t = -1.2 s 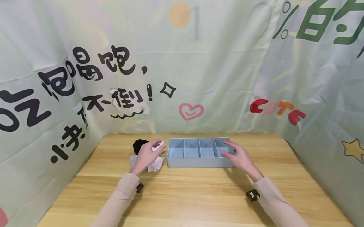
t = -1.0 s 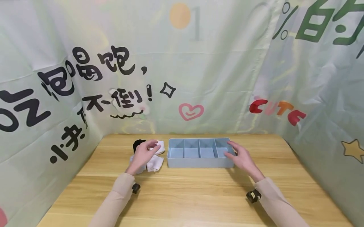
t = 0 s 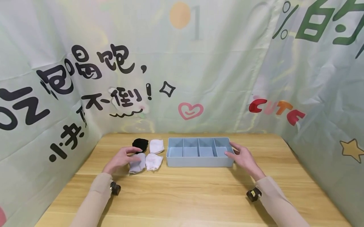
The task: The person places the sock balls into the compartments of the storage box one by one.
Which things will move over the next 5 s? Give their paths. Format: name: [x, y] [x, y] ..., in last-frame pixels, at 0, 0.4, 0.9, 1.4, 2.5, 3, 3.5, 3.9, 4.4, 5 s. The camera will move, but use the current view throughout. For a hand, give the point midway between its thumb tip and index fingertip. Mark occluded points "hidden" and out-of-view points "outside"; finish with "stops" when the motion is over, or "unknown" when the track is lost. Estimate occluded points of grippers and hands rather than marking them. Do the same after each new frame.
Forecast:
gray sock ball: [137, 164] [138, 164] [138, 157] [144, 151] [164, 142] [171, 143] [175, 146] [175, 148] stops
left hand: [144, 156] [143, 157] [142, 151] [148, 145] [168, 140] [174, 140] [179, 142] [180, 143] [180, 144] [170, 143]

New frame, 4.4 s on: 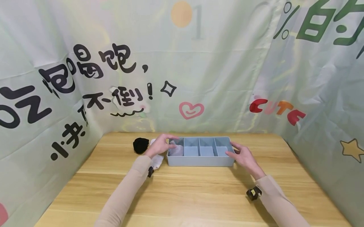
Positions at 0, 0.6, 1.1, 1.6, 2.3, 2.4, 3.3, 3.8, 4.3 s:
white sock ball: [157, 161] [157, 161] [157, 161] [157, 161] [154, 162] [154, 162] [157, 149] [162, 147] [171, 146]
left hand: [181, 143] [171, 142] [162, 149] [160, 154] [160, 159] [160, 159] [163, 144] [168, 144] [177, 144]

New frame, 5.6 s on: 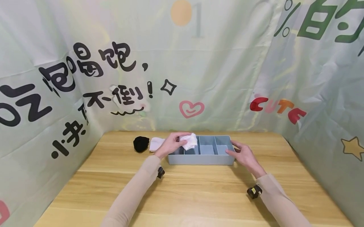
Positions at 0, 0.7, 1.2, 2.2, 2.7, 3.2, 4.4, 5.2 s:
white sock ball: [189, 141] [191, 146] stops
left hand: [193, 139] [196, 142] [195, 142] [182, 140] [168, 140] [158, 137] [143, 136] [146, 140]

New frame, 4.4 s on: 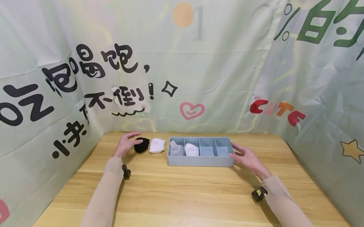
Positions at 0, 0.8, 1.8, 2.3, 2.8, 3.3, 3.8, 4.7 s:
black sock ball: [142, 146] [142, 145] [141, 148] [142, 141] [149, 137] [159, 134] [169, 135] [184, 138]
left hand: [143, 137] [147, 141] [146, 142] [146, 135] [152, 133] [162, 131] [174, 133] [189, 136]

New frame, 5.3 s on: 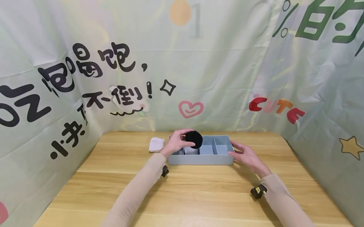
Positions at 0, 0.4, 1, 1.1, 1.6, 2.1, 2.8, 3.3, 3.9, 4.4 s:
black sock ball: [194, 139] [199, 140] [206, 144] stops
left hand: [198, 138] [204, 138] [211, 143] [211, 144] [210, 145] [207, 144] [191, 138] [178, 138] [166, 137] [160, 138]

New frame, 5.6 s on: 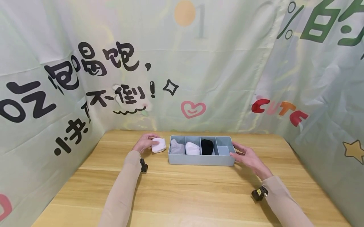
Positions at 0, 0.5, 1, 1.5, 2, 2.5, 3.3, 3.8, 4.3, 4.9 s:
white sock ball: [159, 145] [157, 142] [160, 135] [165, 133] [172, 133] [181, 135] [191, 138] [199, 138] [204, 138] [212, 137]
left hand: [162, 141] [161, 138] [164, 131] [170, 132] [177, 133] [186, 134] [197, 138] [203, 137] [207, 136] [215, 136]

